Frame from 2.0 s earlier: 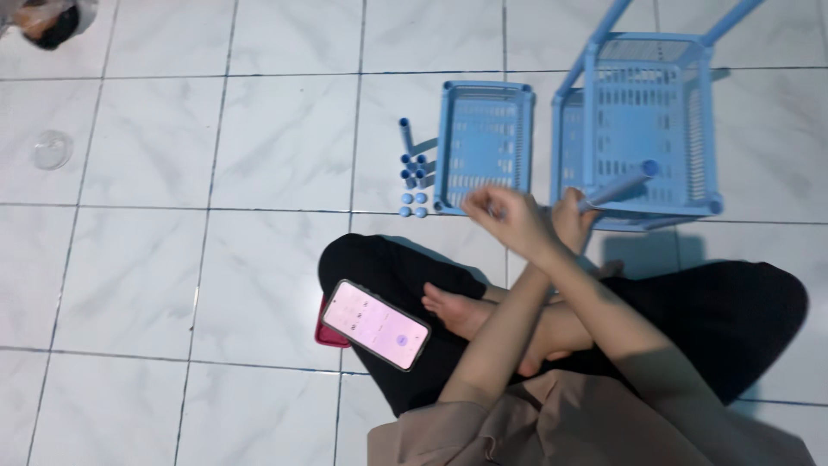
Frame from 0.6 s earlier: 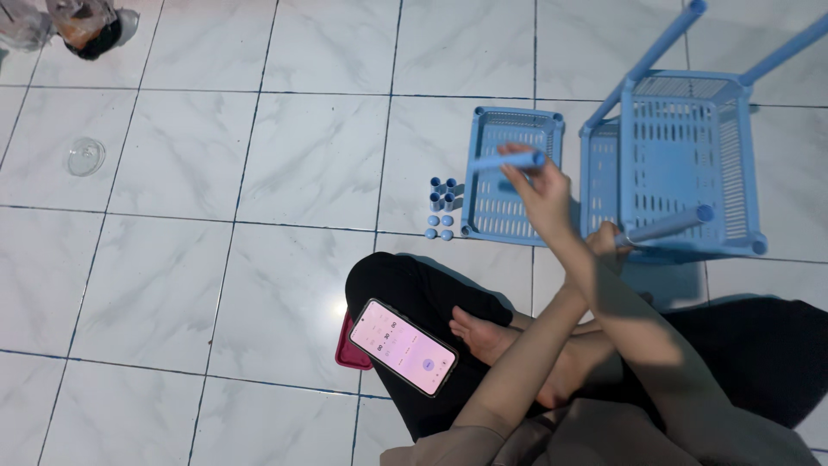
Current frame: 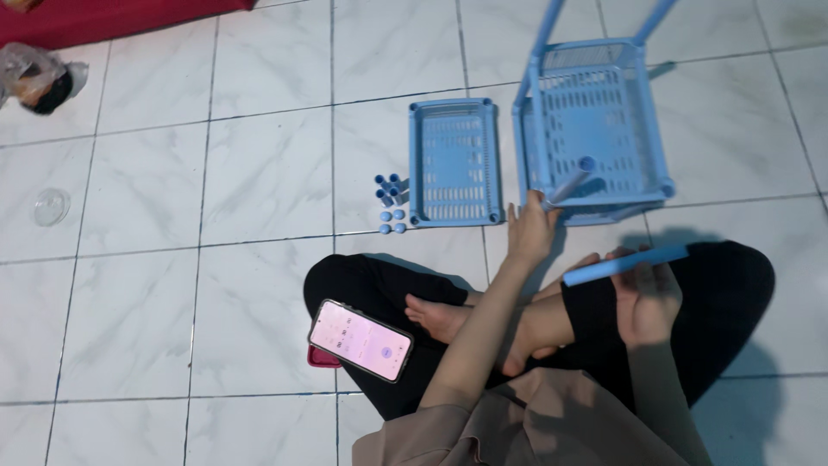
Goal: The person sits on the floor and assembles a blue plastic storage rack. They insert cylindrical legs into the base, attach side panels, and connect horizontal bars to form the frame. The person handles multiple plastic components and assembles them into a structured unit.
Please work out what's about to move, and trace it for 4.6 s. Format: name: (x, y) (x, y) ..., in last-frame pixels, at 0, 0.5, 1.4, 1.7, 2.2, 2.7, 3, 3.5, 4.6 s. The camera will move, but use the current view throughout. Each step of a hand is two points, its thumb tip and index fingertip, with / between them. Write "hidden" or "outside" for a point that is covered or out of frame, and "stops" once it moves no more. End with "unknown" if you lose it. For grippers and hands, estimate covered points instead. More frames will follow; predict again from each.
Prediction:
long blue plastic tube: (625, 264) (679, 266) (726, 241) (728, 197) (715, 177) (693, 171) (687, 170) (686, 171) (695, 169)
left hand: (556, 210)/(540, 202) (547, 208)/(531, 199) (541, 208)/(529, 198) stops
right hand: (644, 259)/(641, 245) (679, 272)/(688, 247) (730, 233)/(745, 237) (728, 189)/(748, 188) (691, 175)/(726, 170) (669, 165)/(695, 166) (668, 173)/(682, 163) (671, 176)/(676, 162) (661, 152)/(699, 171)

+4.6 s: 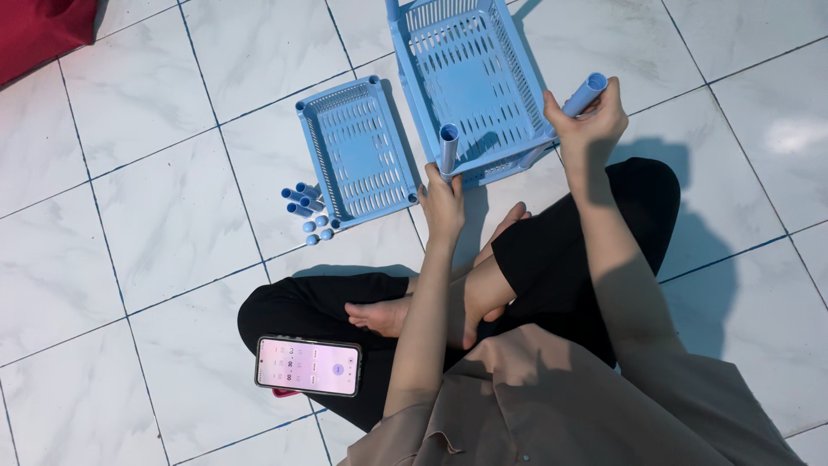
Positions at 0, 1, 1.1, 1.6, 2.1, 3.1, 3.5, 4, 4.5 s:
left hand: (456, 176)/(443, 170) (457, 175)/(443, 168) (457, 175)/(442, 167) (457, 176)/(444, 169) (459, 179)/(445, 171) (460, 178)/(447, 173) (459, 177)/(446, 173) (463, 177)/(450, 173) (445, 196)/(433, 177)
right hand: (545, 93)/(583, 103) (554, 108)/(558, 101) (554, 110)/(555, 102) (557, 116)/(551, 97) (586, 125)/(599, 96) (589, 140)/(585, 123) (646, 130)/(592, 136) (627, 134)/(596, 131) (605, 132)/(596, 134)

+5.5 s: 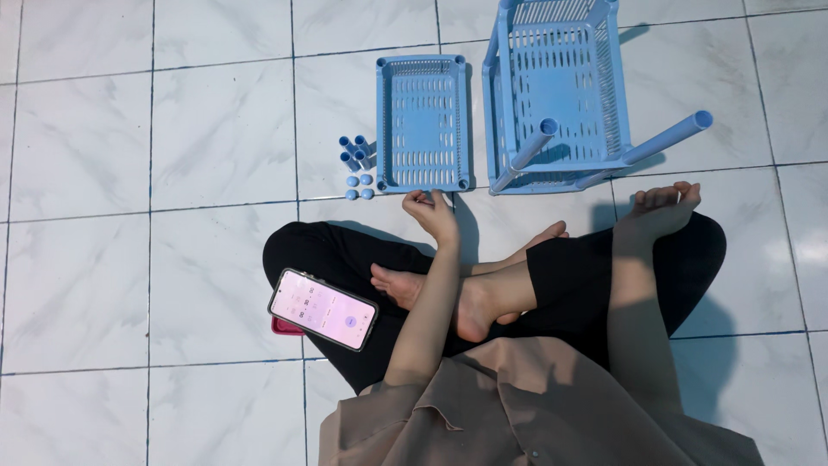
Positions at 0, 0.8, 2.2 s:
blue slotted plastic tray: (422, 126) (422, 126) (416, 107)
left hand: (438, 189)/(423, 191) (437, 184)/(432, 192) (453, 194)/(449, 190)
right hand: (701, 190)/(678, 192) (693, 186)/(674, 191) (680, 187)/(662, 192)

